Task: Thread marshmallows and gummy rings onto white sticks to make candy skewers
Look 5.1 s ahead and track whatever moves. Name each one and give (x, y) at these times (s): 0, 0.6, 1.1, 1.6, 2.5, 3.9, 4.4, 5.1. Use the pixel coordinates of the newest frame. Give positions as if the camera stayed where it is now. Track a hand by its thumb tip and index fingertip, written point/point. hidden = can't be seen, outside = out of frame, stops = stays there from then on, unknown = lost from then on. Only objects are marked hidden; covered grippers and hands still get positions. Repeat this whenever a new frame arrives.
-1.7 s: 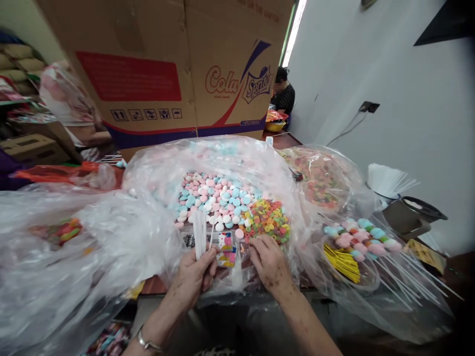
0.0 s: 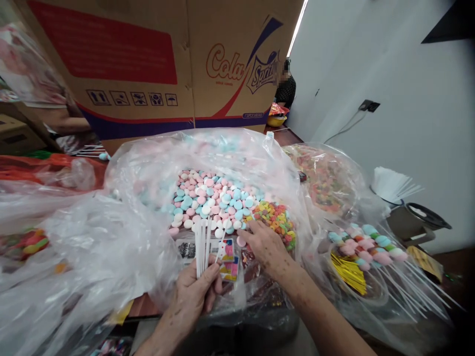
bundle of white sticks: (202, 246) (202, 246) (202, 246) (202, 245) (202, 246) (202, 247) (204, 247) (215, 247)
white skewer stick: (220, 247) (220, 249) (221, 248) (220, 248) (221, 247) (209, 244) (210, 244) (233, 245)
pink marshmallow: (241, 240) (241, 240) (241, 240) (241, 240) (241, 240) (239, 240) (239, 241) (251, 222)
left hand: (221, 261)/(220, 265) (218, 263)/(219, 268) (223, 261)/(219, 265) (222, 260)/(219, 264) (221, 261)/(220, 266) (219, 261)/(219, 265) (219, 263)/(219, 267) (226, 264)/(226, 273)
right hand: (247, 240)/(242, 240) (263, 239)/(256, 241) (256, 249)/(251, 252) (255, 248)/(251, 253) (254, 244)/(250, 245) (246, 242)/(239, 244) (244, 241)/(241, 247) (251, 222)/(253, 220)

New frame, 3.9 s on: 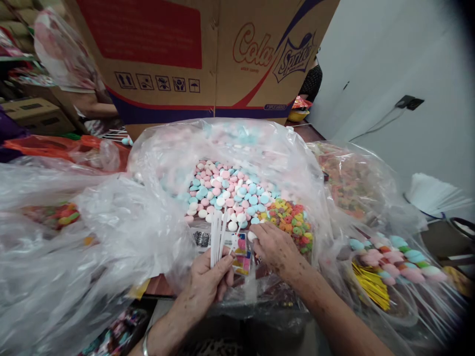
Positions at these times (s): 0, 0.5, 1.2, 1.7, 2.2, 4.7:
bundle of white sticks: (217, 237) (218, 238) (229, 239) (234, 240) (234, 239) (229, 238)
white skewer stick: (224, 235) (225, 236) (248, 240) (250, 240) (249, 240) (242, 245)
pink marshmallow: (252, 235) (252, 237) (269, 219) (270, 217) (268, 218) (246, 241)
left hand: (234, 254)/(232, 257) (234, 255)/(232, 259) (240, 257)/(238, 267) (241, 259)/(240, 269) (239, 258)/(237, 269) (238, 257)/(238, 260)
right hand: (259, 238)/(252, 239) (258, 237)/(255, 243) (269, 219)/(270, 217) (272, 217)/(268, 212) (267, 218)/(262, 212) (269, 243)/(264, 245)

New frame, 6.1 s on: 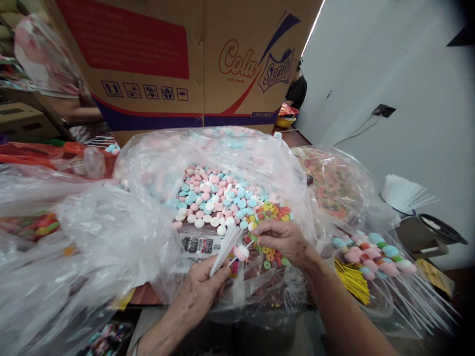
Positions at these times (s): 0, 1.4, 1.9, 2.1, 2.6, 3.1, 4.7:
bundle of white sticks: (226, 247) (196, 238) (196, 239) (197, 242) (204, 241) (212, 242) (210, 242)
white skewer stick: (239, 256) (215, 243) (215, 243) (216, 244) (220, 245) (227, 246) (224, 248)
pink marshmallow: (241, 253) (216, 239) (216, 239) (216, 240) (221, 241) (227, 245) (225, 244)
green gummy ring: (254, 237) (218, 233) (219, 232) (219, 234) (224, 236) (231, 237) (229, 236)
blue marshmallow: hidden hidden hidden (229, 224) (239, 221) (244, 213) (231, 227)
left hand: (230, 266)/(226, 281) (215, 252)/(214, 252) (215, 254)/(213, 255) (215, 252)/(214, 253) (221, 255)/(218, 258) (221, 258)/(223, 259) (223, 256)/(224, 255)
right hand: (254, 242)/(251, 239) (247, 220)/(246, 225) (232, 219)/(229, 221) (232, 226)/(225, 223) (238, 223)/(237, 214) (245, 214)/(245, 208) (238, 234)/(223, 219)

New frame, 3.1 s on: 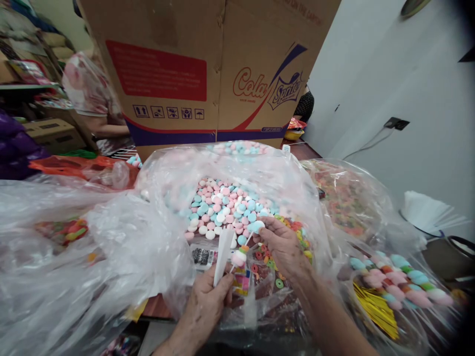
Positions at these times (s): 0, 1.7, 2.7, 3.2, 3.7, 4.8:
bundle of white sticks: (223, 255) (221, 255) (218, 254) (219, 254) (231, 259) (227, 258)
pink marshmallow: (238, 259) (237, 258) (234, 259) (235, 259) (243, 267) (241, 267)
green gummy ring: (242, 251) (240, 250) (238, 251) (239, 251) (248, 260) (245, 262)
blue marshmallow: (257, 227) (244, 241) (240, 243) (241, 243) (252, 253) (248, 256)
yellow gummy ring: hidden hidden hidden hidden (268, 242) (256, 250)
left hand: (233, 273)/(234, 274) (235, 271)/(235, 269) (238, 271)/(232, 270) (237, 272)/(233, 269) (235, 279)/(239, 282) (238, 277)/(237, 284)
right hand: (258, 228)/(257, 221) (250, 248)/(236, 232) (280, 265)/(271, 266) (279, 265)/(271, 267) (271, 247)/(269, 240) (264, 265)/(249, 243)

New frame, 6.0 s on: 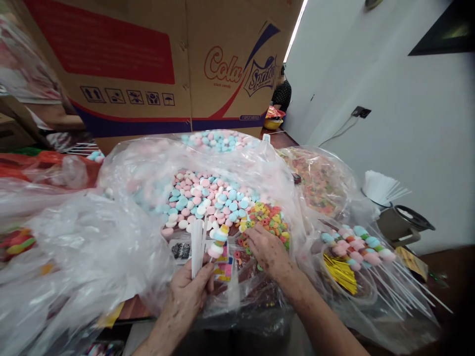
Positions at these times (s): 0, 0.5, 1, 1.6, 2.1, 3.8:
right hand: (251, 238)/(245, 242) (246, 239)/(243, 247) (240, 251)/(236, 255) (241, 252)/(235, 247) (242, 252)/(234, 247) (241, 252)/(234, 251)

